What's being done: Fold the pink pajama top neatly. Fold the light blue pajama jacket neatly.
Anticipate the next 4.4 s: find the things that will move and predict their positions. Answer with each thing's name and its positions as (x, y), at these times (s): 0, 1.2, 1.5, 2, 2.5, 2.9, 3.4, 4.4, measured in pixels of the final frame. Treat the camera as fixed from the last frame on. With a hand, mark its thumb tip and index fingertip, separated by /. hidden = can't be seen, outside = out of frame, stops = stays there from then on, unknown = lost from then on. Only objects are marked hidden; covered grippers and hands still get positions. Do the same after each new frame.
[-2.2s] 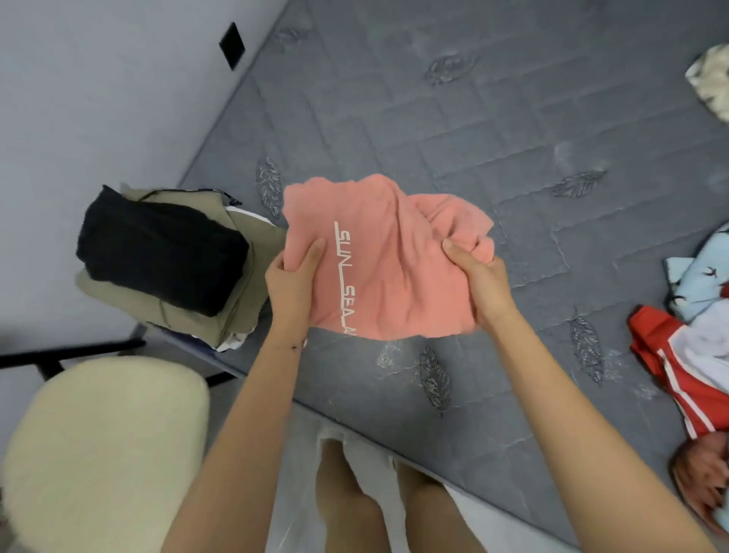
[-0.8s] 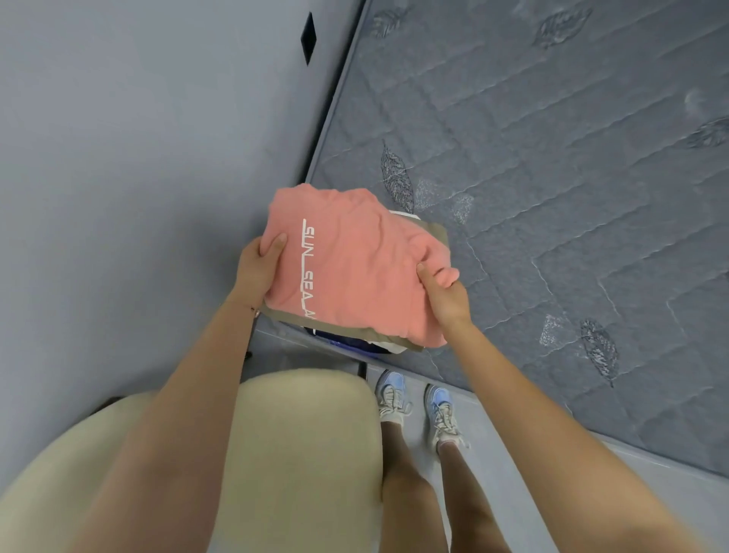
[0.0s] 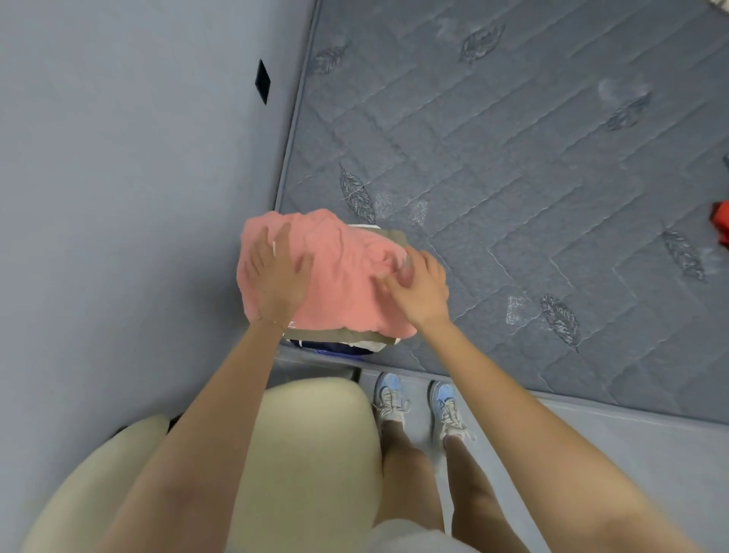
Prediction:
pink pajama top with white lettering: (327, 274) (304, 275) stops
left hand: (305, 252)/(281, 224) outside outside outside outside outside outside outside
right hand: (382, 271)/(409, 246) outside outside outside outside outside outside outside

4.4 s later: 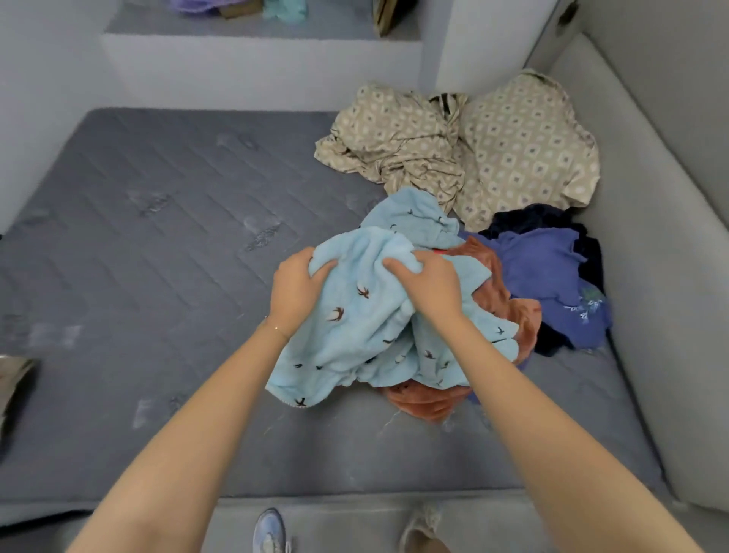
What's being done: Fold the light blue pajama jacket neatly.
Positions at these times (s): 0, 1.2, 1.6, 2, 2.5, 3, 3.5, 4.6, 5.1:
light blue fleece pajama jacket: (370, 314) (65, 313) (59, 330) (147, 340) (170, 345) (151, 338) (159, 340) (144, 338) (140, 338)
left hand: (333, 259)/(328, 271) outside/(2, 252) (17, 268)/(18, 279) (92, 298)/(103, 283) (104, 349)/(76, 342) (84, 312)/(80, 319) (76, 348)/(87, 335) (72, 310)/(60, 325) (70, 334)/(79, 335)
right hand: (385, 258)/(398, 276) (66, 244)/(80, 261) (86, 279)/(85, 299) (185, 316)/(178, 335) (131, 348)/(152, 317) (68, 351)/(108, 324) (94, 311)/(96, 319) (77, 322)/(99, 313) (96, 285)/(99, 297)

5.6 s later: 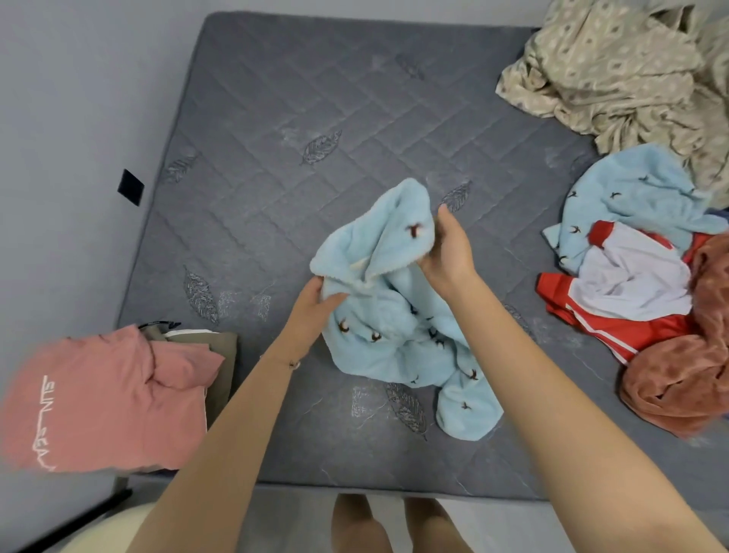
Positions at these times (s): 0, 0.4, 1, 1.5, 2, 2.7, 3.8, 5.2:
light blue fleece pajama jacket: (393, 314) (382, 331) (346, 351) (349, 316) (360, 308) hidden (415, 343) (465, 305)
left hand: (345, 290)/(346, 276) (321, 280)/(330, 273) (292, 284)/(304, 279) (278, 250)/(285, 242) (298, 206)/(318, 204) unknown
right hand: (431, 210)/(407, 211) (398, 272)/(412, 255) (318, 325)/(322, 330) (381, 205)/(384, 226) (510, 18)/(546, 81) unknown

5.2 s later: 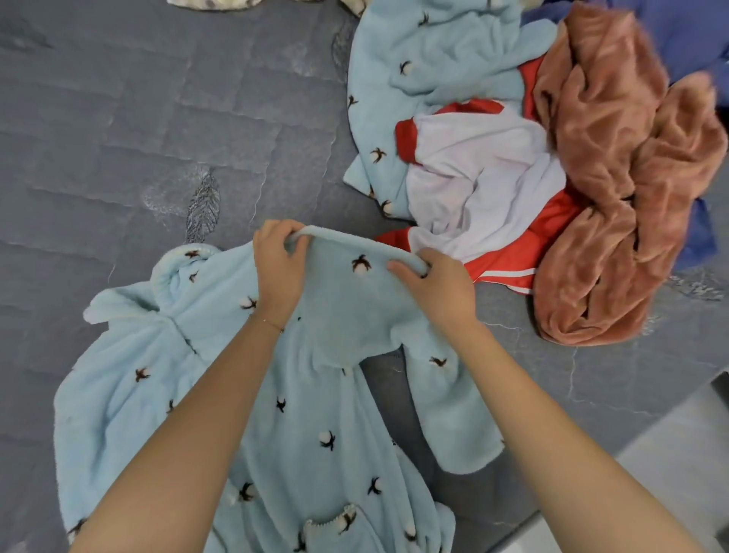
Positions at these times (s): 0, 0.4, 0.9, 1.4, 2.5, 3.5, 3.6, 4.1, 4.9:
light blue fleece pajama jacket: (256, 416) (285, 413) (300, 413) (290, 414) (180, 526) (99, 537) (121, 517) (90, 542) outside
left hand: (303, 234)/(306, 238) (411, 268)/(412, 253) (405, 223)/(410, 226) (400, 231)/(397, 211) (67, 490)/(37, 458) outside outside/(4, 534) outside outside
right hand: (391, 262)/(413, 279) (428, 285)/(428, 269) (499, 273)/(506, 289) (514, 232)/(527, 210) (124, 444)/(124, 392) outside outside outside outside

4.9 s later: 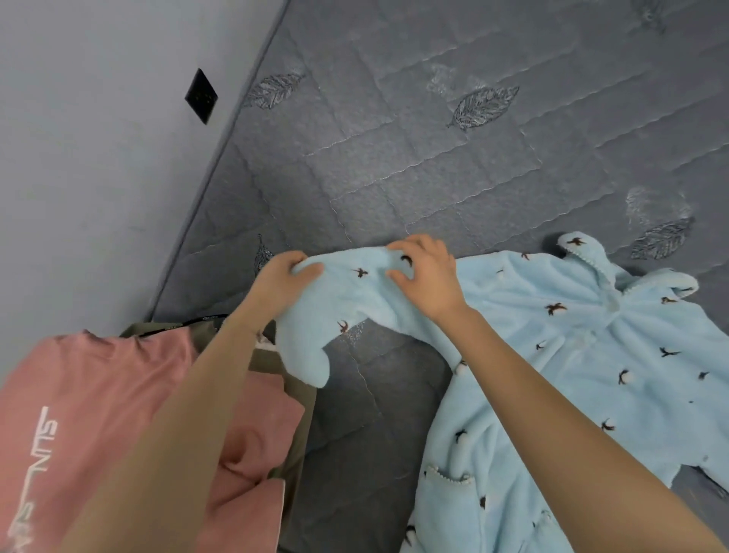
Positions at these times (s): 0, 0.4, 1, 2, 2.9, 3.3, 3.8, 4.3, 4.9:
light blue fleece pajama jacket: (558, 399) (552, 418) (617, 454) (644, 443) (688, 454) outside outside (631, 454) (575, 440)
left hand: (321, 263)/(305, 278) (269, 308)/(266, 294) (450, 296)/(437, 272) (606, 385)/(589, 344) outside outside outside (683, 374)/(676, 363) (510, 315)/(509, 286)
right hand: (389, 270)/(390, 248) (363, 304)/(366, 288) (447, 349)/(454, 301) (715, 372)/(705, 382) outside outside outside outside/(698, 395) (613, 394)/(641, 363)

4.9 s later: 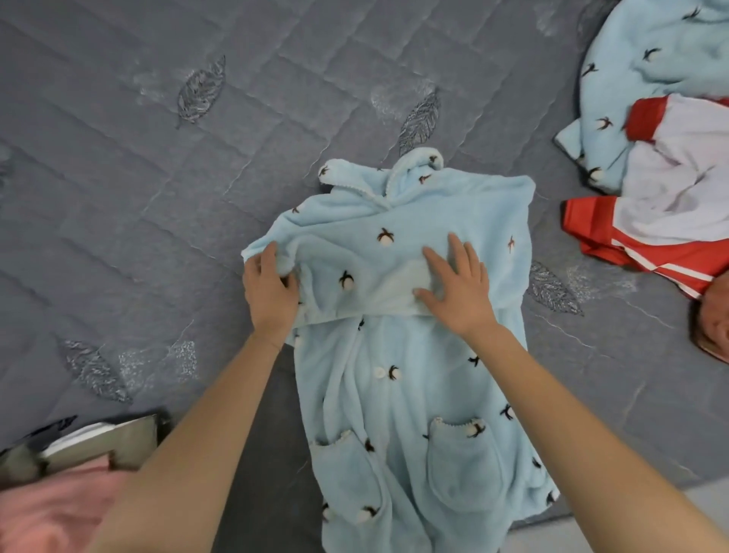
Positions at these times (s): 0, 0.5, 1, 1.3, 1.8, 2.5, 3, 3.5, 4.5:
light blue fleece pajama jacket: (404, 348) (412, 365) (418, 365) (422, 376) (420, 403) (423, 367) (401, 283) (386, 242) (387, 246)
left hand: (290, 273)/(278, 248) (383, 392)/(368, 351) (339, 510)/(311, 493) (372, 531)/(365, 527) outside (335, 435)/(313, 416) (286, 247)/(267, 240) (326, 207)/(307, 178) (415, 275)/(397, 236)
right hand: (417, 288)/(427, 247) (436, 381)/(448, 329) (500, 475)/(525, 421) (535, 483)/(550, 468) (538, 502)/(550, 497) (509, 378)/(494, 367) (549, 224)/(531, 224) (465, 157)/(485, 140) (472, 244)/(475, 233)

